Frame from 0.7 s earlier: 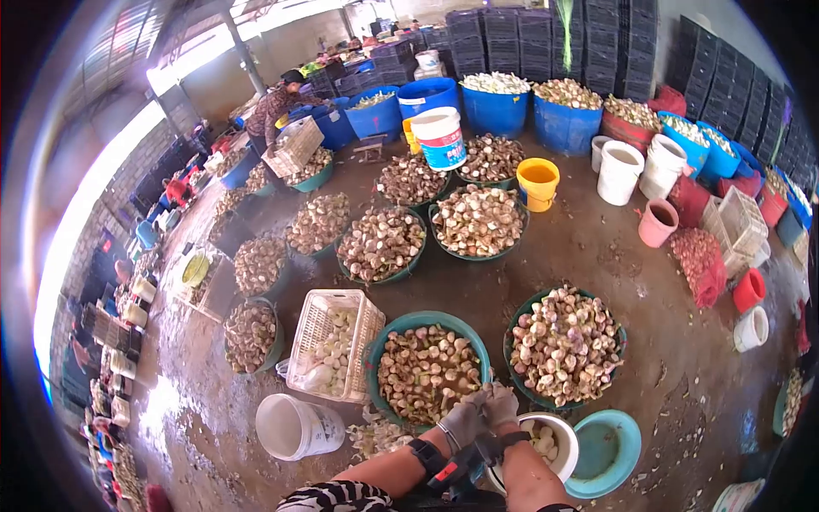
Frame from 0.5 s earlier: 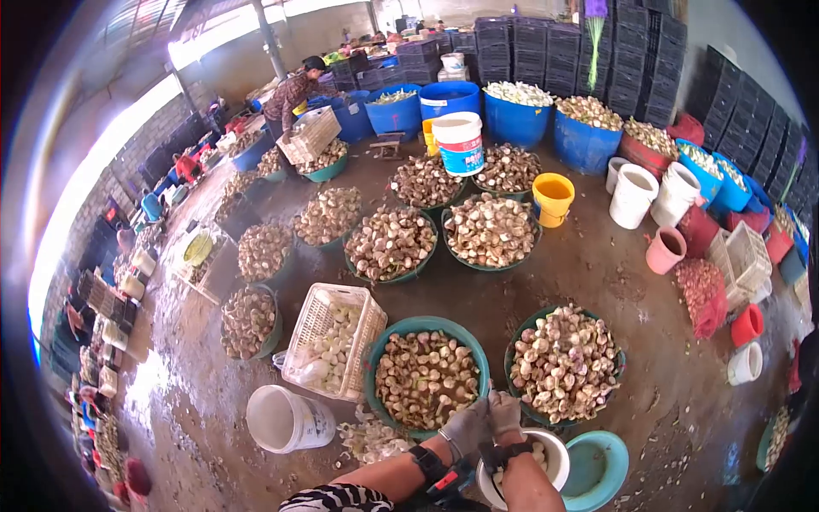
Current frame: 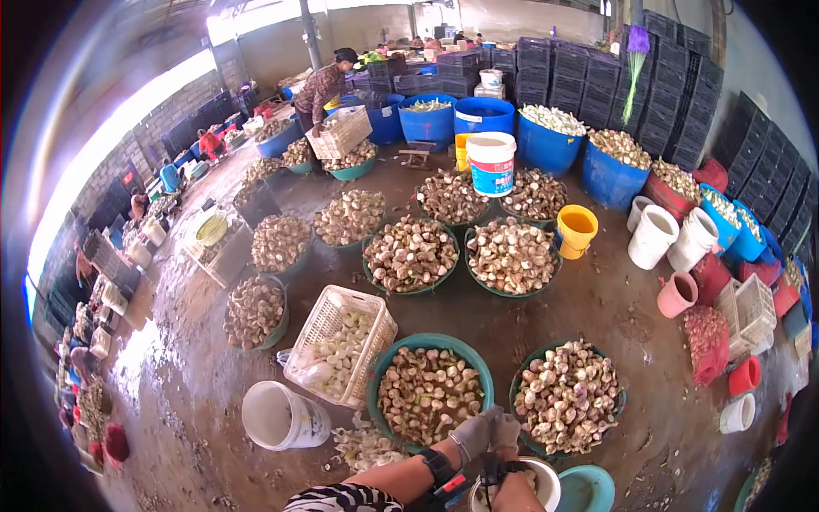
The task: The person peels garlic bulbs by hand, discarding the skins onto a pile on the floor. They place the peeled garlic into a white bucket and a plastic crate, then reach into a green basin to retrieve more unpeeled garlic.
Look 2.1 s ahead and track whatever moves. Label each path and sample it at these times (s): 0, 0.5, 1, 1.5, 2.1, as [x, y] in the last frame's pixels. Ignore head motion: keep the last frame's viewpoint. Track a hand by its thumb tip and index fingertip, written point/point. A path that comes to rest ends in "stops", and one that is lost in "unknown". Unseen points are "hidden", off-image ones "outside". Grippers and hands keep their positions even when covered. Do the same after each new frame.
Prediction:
gray work glove: [476, 434] [468, 424] [481, 434] [498, 447] [561, 460]
left hand: [496, 409]/[505, 414] [482, 408]/[488, 411] [500, 440]/[508, 432] [501, 456]/[509, 444] [548, 471]/[548, 463]
right hand: [497, 412]/[492, 415] [493, 406]/[487, 409] [514, 403]/[506, 406] [526, 423]/[527, 427] [556, 461]/[550, 459]

